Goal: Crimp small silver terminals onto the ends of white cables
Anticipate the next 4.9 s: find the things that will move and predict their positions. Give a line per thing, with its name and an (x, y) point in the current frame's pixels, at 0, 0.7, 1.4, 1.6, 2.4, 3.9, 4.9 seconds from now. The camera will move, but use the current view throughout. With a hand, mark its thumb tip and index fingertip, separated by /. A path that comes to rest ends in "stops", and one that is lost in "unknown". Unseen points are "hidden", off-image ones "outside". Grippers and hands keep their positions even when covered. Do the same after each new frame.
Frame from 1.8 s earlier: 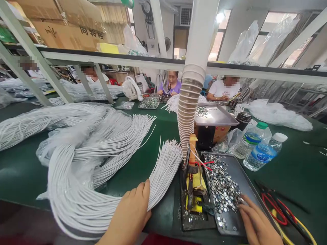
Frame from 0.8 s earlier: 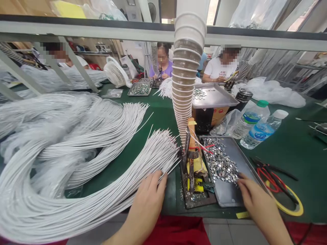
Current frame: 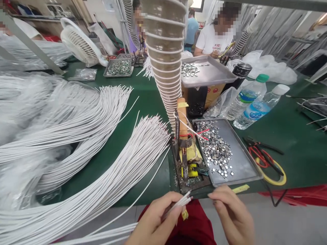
small bunch of white cables: (176, 206) (178, 221) (170, 195) (170, 194) (170, 187) (175, 204) (184, 214)
small silver terminal: hidden hidden (211, 177) (196, 192) (192, 189) (193, 203) hidden
thin solder wire: hidden hidden hidden hidden hidden (201, 203) (201, 220)
left hand: (185, 208)/(192, 214) (191, 222)/(182, 228) (182, 192)/(180, 201) (183, 194)/(182, 201) (185, 185)/(181, 194) (187, 203)/(186, 208) (191, 215)/(193, 232)
right hand: (215, 201)/(208, 200) (198, 219)/(194, 221) (215, 182)/(212, 180) (201, 195)/(197, 192) (198, 196)/(197, 196) (200, 201)/(196, 196) (200, 213)/(199, 219)

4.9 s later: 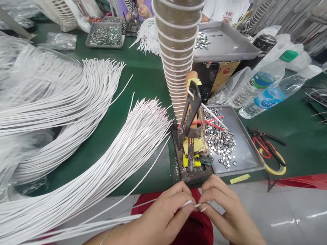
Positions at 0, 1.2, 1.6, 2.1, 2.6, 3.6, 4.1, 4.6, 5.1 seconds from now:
small bunch of white cables: (185, 204) (173, 187) (170, 183) (170, 178) (170, 181) (185, 199) (187, 198) (179, 189) (173, 187)
small silver terminal: hidden (195, 184) (194, 181) (195, 177) (194, 179) hidden hidden hidden hidden
small silver terminal: hidden hidden hidden hidden hidden hidden hidden (213, 170) (194, 185)
thin solder wire: (203, 210) (206, 196) (206, 190) (198, 182) (198, 181) (202, 207) (227, 162) (219, 167) (209, 174)
left hand: (193, 205)/(194, 220) (190, 185)/(188, 190) (188, 181)/(185, 186) (188, 176)/(184, 181) (188, 180)/(186, 185) (186, 200)/(193, 210) (187, 198)/(196, 209) (188, 188)/(187, 195) (188, 186)/(186, 190)
right hand: (202, 203)/(201, 209) (202, 189)/(198, 186) (207, 188)/(201, 184) (201, 187)/(200, 186) (199, 187)/(198, 186) (194, 197)/(194, 200) (221, 162)/(218, 159) (217, 172)/(216, 168) (203, 188)/(196, 184)

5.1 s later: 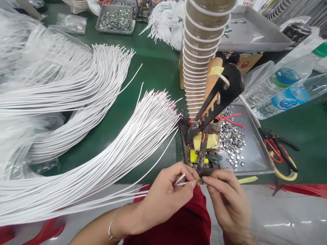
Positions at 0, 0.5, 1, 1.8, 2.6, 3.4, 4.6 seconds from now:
small bunch of white cables: (180, 180) (178, 172) (179, 175) (189, 197) (183, 188) (180, 180) (181, 182)
small silver terminal: (201, 181) (203, 173) (202, 176) hidden hidden hidden hidden
small silver terminal: hidden hidden hidden hidden (231, 156) (203, 178) (201, 181)
thin solder wire: (217, 172) (205, 178) (206, 179) (214, 208) hidden hidden hidden
left hand: (195, 181)/(193, 185) (194, 172)/(191, 176) (192, 177)/(193, 181) (197, 196)/(204, 209) (196, 185)/(195, 190) (197, 178)/(191, 180) (193, 182)/(192, 187)
right hand: (209, 184)/(204, 180) (208, 181)/(208, 182) (205, 183)/(205, 181) (203, 196)/(202, 198) (232, 158)/(231, 156) (212, 183)/(206, 180) unknown

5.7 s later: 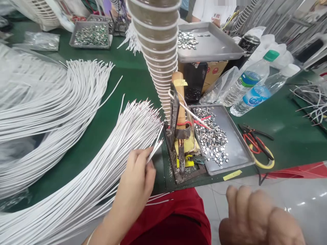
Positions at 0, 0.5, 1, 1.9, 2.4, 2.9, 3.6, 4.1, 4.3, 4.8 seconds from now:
small bunch of white cables: (153, 151) (178, 201) (177, 203) (167, 183) (165, 180) (163, 176) (169, 186) (179, 197) (181, 201) (175, 195)
small silver terminal: hidden hidden hidden (187, 185) (188, 182) (188, 178) (187, 187) hidden hidden hidden
thin solder wire: hidden hidden hidden (195, 191) (193, 186) (191, 182) (195, 194) (199, 205) (198, 213) (196, 198)
left hand: (149, 164)/(156, 153) (181, 202)/(192, 210) (183, 201)/(188, 214) (179, 187)/(177, 194) (180, 187)/(176, 192) (178, 182)/(173, 187) (179, 190)/(181, 195) (181, 196)/(186, 208) (184, 199)/(191, 211) (182, 191)/(187, 195)

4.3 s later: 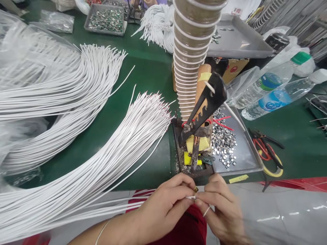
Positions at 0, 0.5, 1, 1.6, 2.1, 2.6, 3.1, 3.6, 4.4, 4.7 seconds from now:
small bunch of white cables: (188, 197) (182, 191) (175, 182) (174, 180) (172, 177) (172, 178) (177, 187) (186, 198) (179, 185) (176, 178)
small silver terminal: hidden hidden hidden hidden hidden hidden hidden hidden (218, 158) (198, 180)
thin solder wire: (206, 211) (204, 197) (202, 185) (199, 182) (199, 181) (201, 188) (204, 195) (207, 204) (205, 190) (204, 186)
left hand: (191, 195)/(197, 208) (188, 188)/(194, 192) (189, 181)/(189, 188) (189, 179)/(186, 185) (188, 175)/(185, 181) (187, 176)/(185, 181) (191, 188)/(190, 192) (192, 197)/(195, 211) (190, 185)/(191, 192) (189, 182)/(188, 186)
right hand: (200, 196)/(196, 199) (216, 152)/(215, 151) (203, 184)/(201, 181) (202, 184)/(200, 185) (202, 182)/(201, 184) (199, 182)/(198, 183) (204, 189)/(203, 188) (202, 196)/(200, 200) (221, 160)/(221, 157) (206, 184)/(203, 182)

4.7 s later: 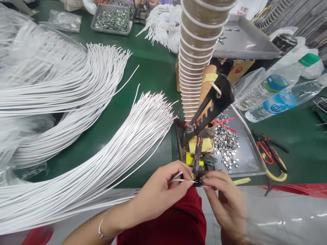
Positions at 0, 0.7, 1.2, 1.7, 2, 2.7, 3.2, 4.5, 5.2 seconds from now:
small bunch of white cables: (177, 178) (175, 172) (175, 173) (179, 186) (177, 179) (176, 175) (176, 187) (176, 203) (184, 188)
small silver terminal: (200, 181) (197, 176) (197, 178) (199, 189) (197, 180) (196, 178) (196, 188) hidden hidden
thin solder wire: (205, 186) (200, 180) (203, 186) (206, 193) hidden hidden hidden hidden hidden
left hand: (191, 182)/(189, 186) (190, 179)/(185, 181) (190, 181)/(186, 184) (192, 190)/(190, 195) (189, 182)/(187, 187) (188, 179)/(186, 184) (184, 191)/(185, 196) (191, 205)/(189, 212) (191, 187)/(187, 193)
right hand: (207, 184)/(204, 182) (205, 185)/(203, 184) (200, 184)/(199, 184) (204, 190)/(202, 185) (205, 185)/(202, 183) (203, 183)/(202, 184) (214, 161)/(210, 153) (196, 204)/(195, 203) (221, 152)/(219, 150)

